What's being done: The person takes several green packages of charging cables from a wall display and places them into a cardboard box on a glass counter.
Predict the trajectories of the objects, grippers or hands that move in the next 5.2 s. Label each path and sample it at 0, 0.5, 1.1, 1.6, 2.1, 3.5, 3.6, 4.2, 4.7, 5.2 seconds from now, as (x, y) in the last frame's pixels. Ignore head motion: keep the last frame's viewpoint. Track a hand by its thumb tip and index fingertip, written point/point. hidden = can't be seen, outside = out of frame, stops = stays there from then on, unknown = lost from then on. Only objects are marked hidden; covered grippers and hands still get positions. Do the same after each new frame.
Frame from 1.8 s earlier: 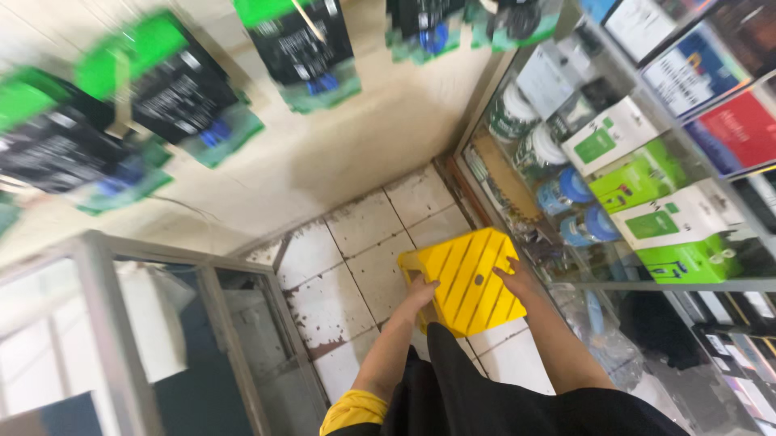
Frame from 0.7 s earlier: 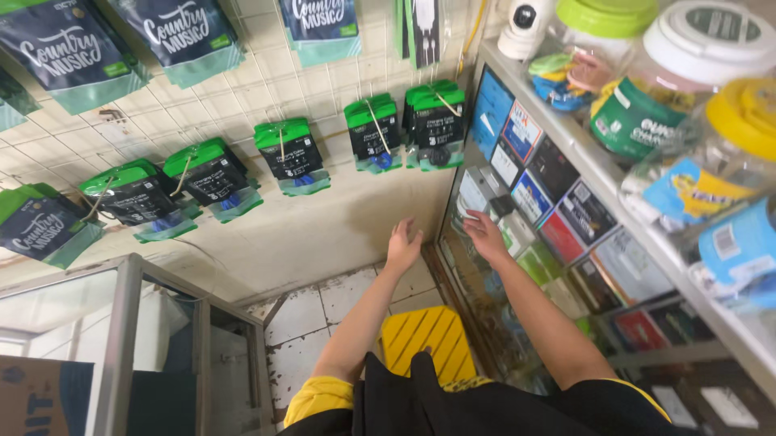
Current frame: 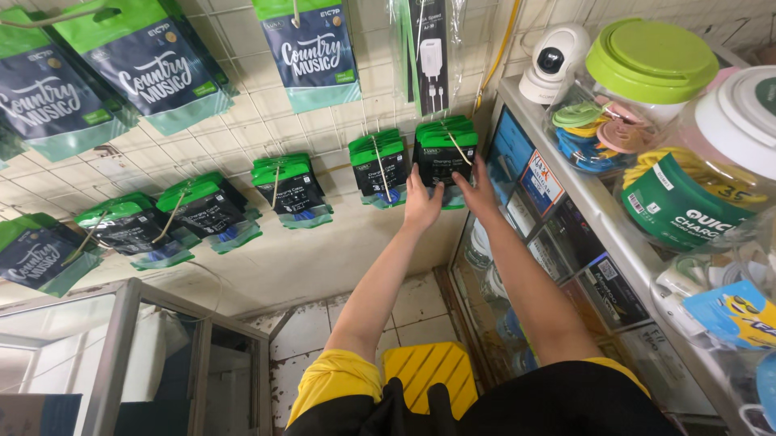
bunch of green-black cable packages: (445, 162) (456, 192) (434, 244) (281, 307) outside outside outside outside stops
left hand: (442, 185)/(412, 163) (439, 190)/(424, 185) (404, 257)/(391, 250) (212, 354)/(201, 352) outside outside outside outside (171, 324)/(162, 300) (383, 248)/(386, 227)
right hand: (444, 162)/(471, 130) (467, 183)/(476, 172) (440, 247)/(448, 233) (261, 363)/(267, 325) outside outside outside outside (194, 327)/(200, 291) (408, 240)/(415, 221)

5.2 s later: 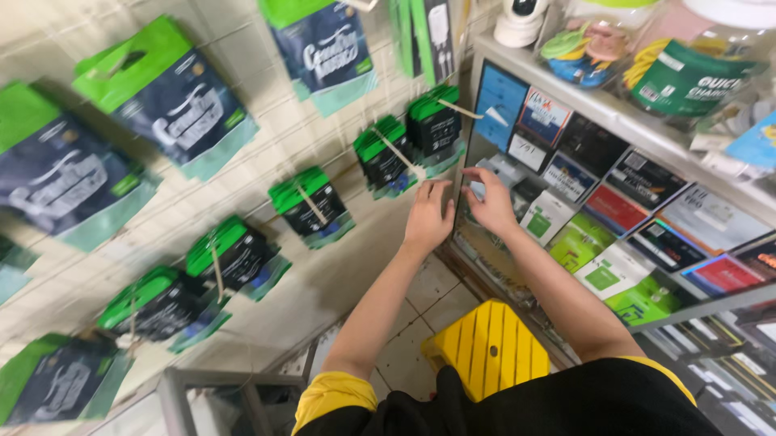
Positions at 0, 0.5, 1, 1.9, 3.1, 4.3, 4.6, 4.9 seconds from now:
bunch of green-black cable packages: (436, 130) (446, 119) (443, 119) (492, 148) outside outside outside outside
left hand: (450, 203)/(448, 182) (444, 141)/(427, 104) (438, 120)/(426, 100) (474, 125)/(465, 121) outside outside outside outside
right hand: (466, 190)/(466, 171) (459, 120)/(449, 87) (452, 103)/(447, 90) (502, 111)/(499, 102) outside outside outside outside

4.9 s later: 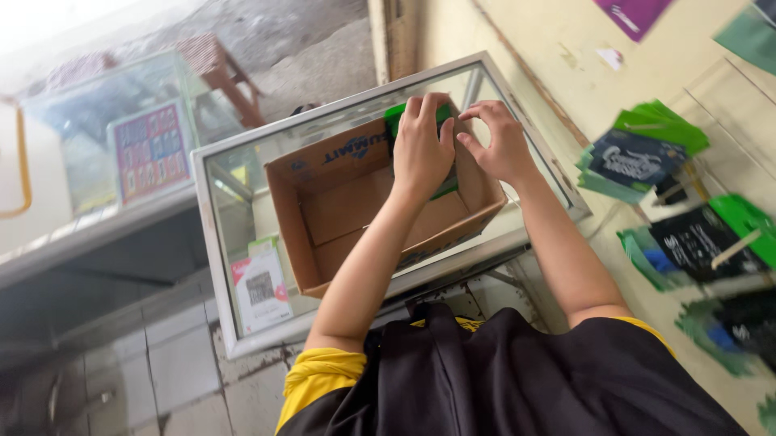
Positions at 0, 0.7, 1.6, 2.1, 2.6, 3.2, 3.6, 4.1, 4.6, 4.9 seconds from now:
bunch of green-black cable packages: (424, 143) (449, 152) stops
bunch of green-black cable packages: outside outside outside outside outside outside outside outside (699, 307) (574, 199)
left hand: (450, 122)/(444, 101) (658, 262)/(677, 247) outside outside outside outside outside outside (705, 283)/(692, 253) (552, 171)/(536, 151)
right hand: (460, 136)/(464, 116) (662, 292)/(689, 280) outside outside outside outside outside outside (715, 328)/(758, 316) (573, 207)/(601, 185)

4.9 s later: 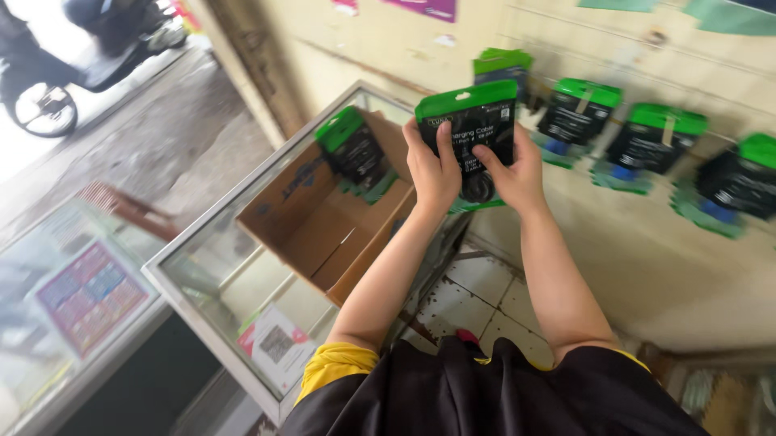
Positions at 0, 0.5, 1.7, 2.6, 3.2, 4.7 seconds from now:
bunch of green-black cable packages: (473, 145) (338, 129) (331, 179) (361, 184) (389, 179) (389, 179)
left hand: (445, 123)/(427, 116) (309, 112)/(297, 114) (300, 171)/(292, 151) (343, 147)/(334, 134) (537, 155)/(541, 136) outside
right hand: (474, 147)/(484, 123) (341, 130)/(343, 98) (338, 156)/(323, 132) (363, 137)/(361, 116) (565, 162)/(573, 147) outside

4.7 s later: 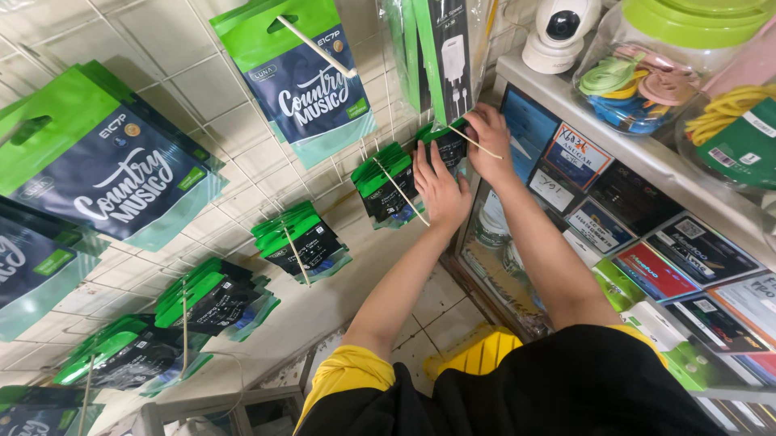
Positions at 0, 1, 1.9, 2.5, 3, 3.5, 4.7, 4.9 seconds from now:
bunch of green-black cable packages: (446, 148) (450, 151) (519, 195) (417, 272) (182, 385) outside outside outside
left hand: (460, 176)/(429, 142) (454, 162)/(420, 136) (491, 191)/(480, 187) (336, 379)/(322, 375) outside outside outside outside
right hand: (471, 130)/(463, 113) (457, 128)/(456, 110) (521, 167)/(524, 160) (367, 344)/(373, 319) outside outside outside outside

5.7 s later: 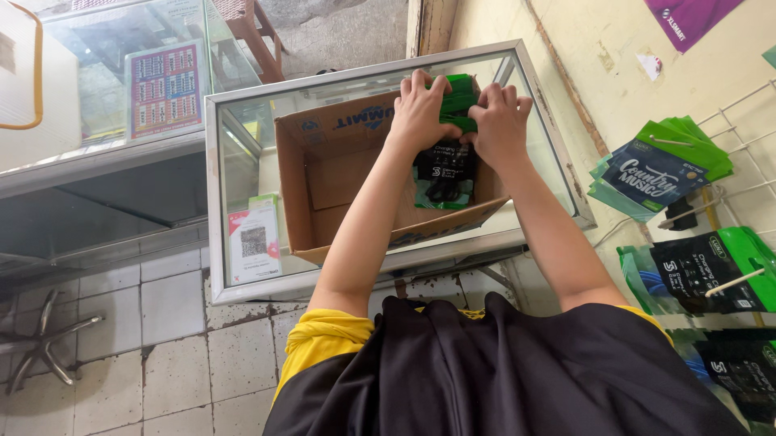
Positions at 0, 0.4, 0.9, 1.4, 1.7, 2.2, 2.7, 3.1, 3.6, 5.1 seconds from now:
bunch of green-black cable packages: (445, 165) (451, 178) (477, 162) stops
bunch of green-black cable packages: outside outside outside outside outside outside outside outside outside (471, 134)
left hand: (451, 137)/(444, 92) (430, 132)/(449, 92) (560, 115)/(578, 65) outside outside outside outside outside outside (431, 129)/(438, 96)
right hand: (465, 139)/(472, 122) (474, 141)/(475, 107) (570, 131)/(598, 100) outside outside outside outside outside outside (490, 130)/(508, 106)

